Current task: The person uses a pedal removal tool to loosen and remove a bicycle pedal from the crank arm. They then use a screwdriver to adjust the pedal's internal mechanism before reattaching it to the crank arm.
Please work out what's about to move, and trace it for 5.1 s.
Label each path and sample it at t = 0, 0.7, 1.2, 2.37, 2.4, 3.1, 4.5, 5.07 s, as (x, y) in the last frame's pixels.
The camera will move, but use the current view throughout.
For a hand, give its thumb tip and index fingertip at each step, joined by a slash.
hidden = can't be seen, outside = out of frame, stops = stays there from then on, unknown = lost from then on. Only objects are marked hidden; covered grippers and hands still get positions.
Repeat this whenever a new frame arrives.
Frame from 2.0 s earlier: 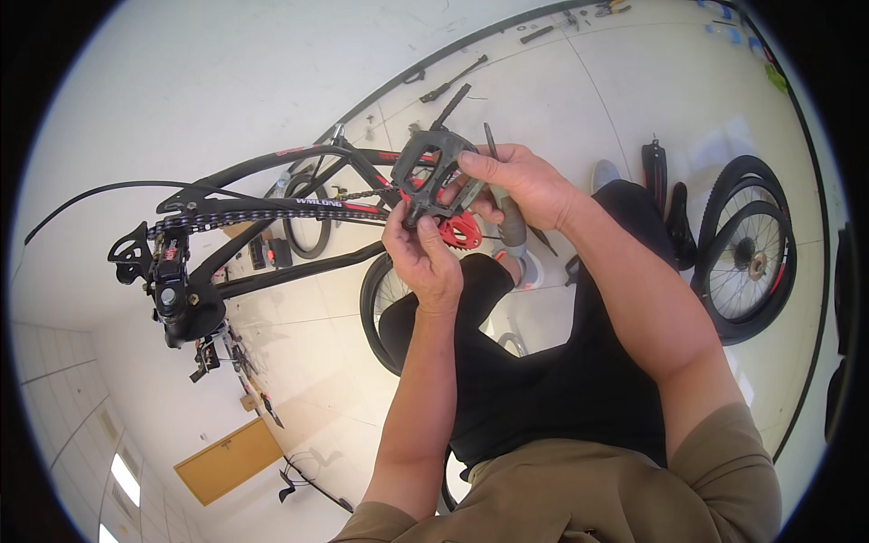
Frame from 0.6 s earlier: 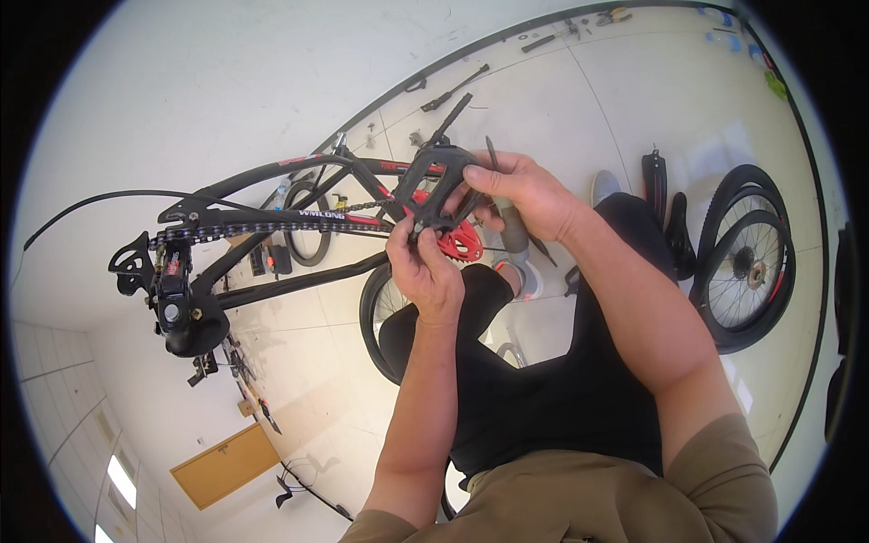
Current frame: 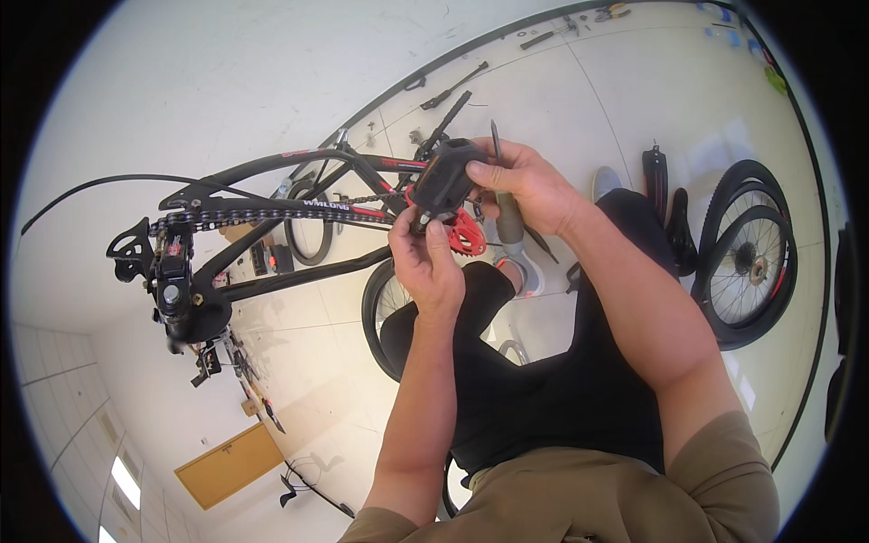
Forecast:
right hand: (468, 164)/(455, 159) (468, 163)/(460, 162) (468, 164)/(460, 159) (472, 164)/(468, 166) (472, 165)/(468, 166) (468, 175)/(457, 174) stops

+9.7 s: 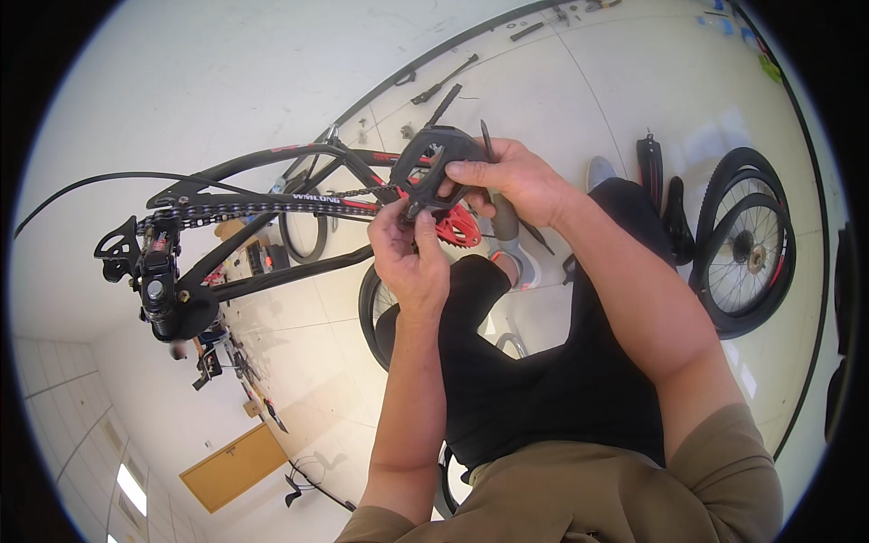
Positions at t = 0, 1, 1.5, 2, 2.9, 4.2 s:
left hand: (419, 211)/(400, 198) (412, 206)/(401, 195) (419, 204)/(403, 193) (423, 208)/(409, 198) (421, 209)/(406, 197) (414, 202)/(379, 174)
right hand: (450, 168)/(447, 173) (451, 162)/(446, 169) (448, 180)/(457, 174) (453, 183)/(445, 168) (455, 170)/(450, 171) (451, 147)/(450, 167)

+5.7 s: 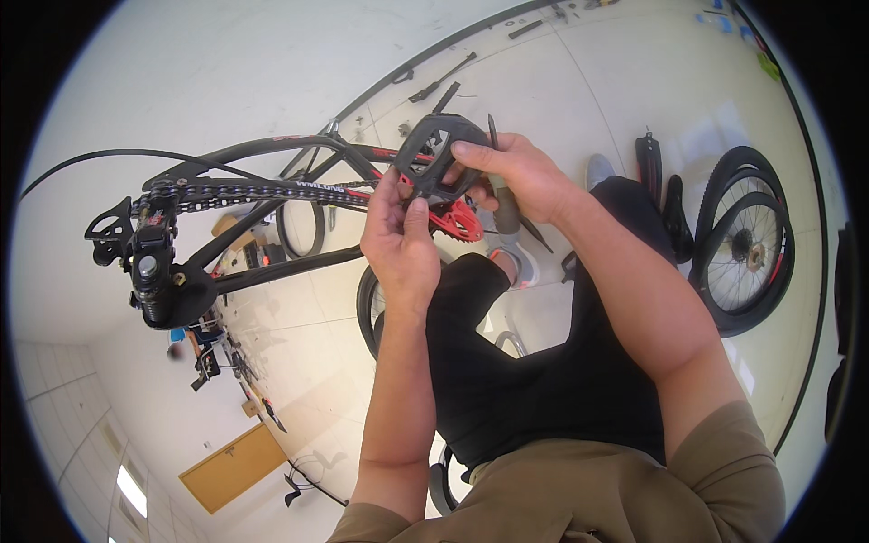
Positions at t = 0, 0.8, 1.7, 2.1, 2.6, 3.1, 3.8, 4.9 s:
black and red bicycle frame: (289, 193) (290, 189) (289, 192) (289, 190) (288, 181) (288, 182) (288, 178) (290, 175)
left hand: (418, 202)/(391, 169) (419, 200)/(388, 162) (419, 205)/(385, 175) (424, 201)/(394, 170) (426, 195)/(394, 159) (436, 196)/(397, 161) (427, 187)/(393, 165) (437, 189)/(401, 158)

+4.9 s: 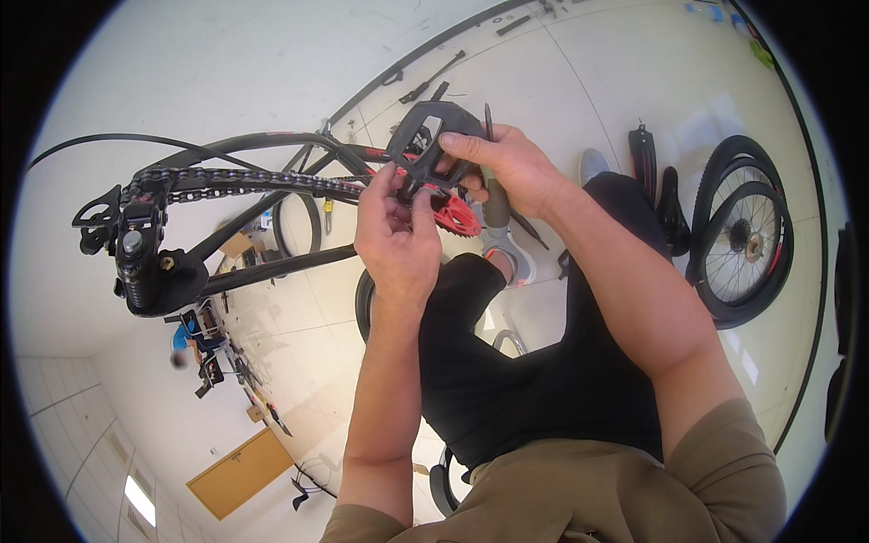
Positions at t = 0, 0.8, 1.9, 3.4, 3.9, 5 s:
black bicycle pedal: (432, 144) (431, 145) (458, 140) (499, 160) (494, 199) (458, 190)
gray-handled screwdriver: (494, 185) (494, 186) (511, 187) (550, 208) (527, 262) (467, 266)
black and red bicycle frame: (278, 186) (279, 187) (329, 195) (298, 186) (284, 212) (281, 218)
left hand: (426, 192)/(388, 164) (416, 193)/(387, 158) (427, 241)/(385, 220) (179, 221)/(176, 200) (179, 238)/(176, 222) (182, 253)/(176, 235)
right hand: (442, 137)/(449, 157) (442, 138)/(449, 156) (487, 114)/(461, 142) (522, 138)/(505, 156) (502, 217)/(489, 192) (435, 228)/(443, 204)

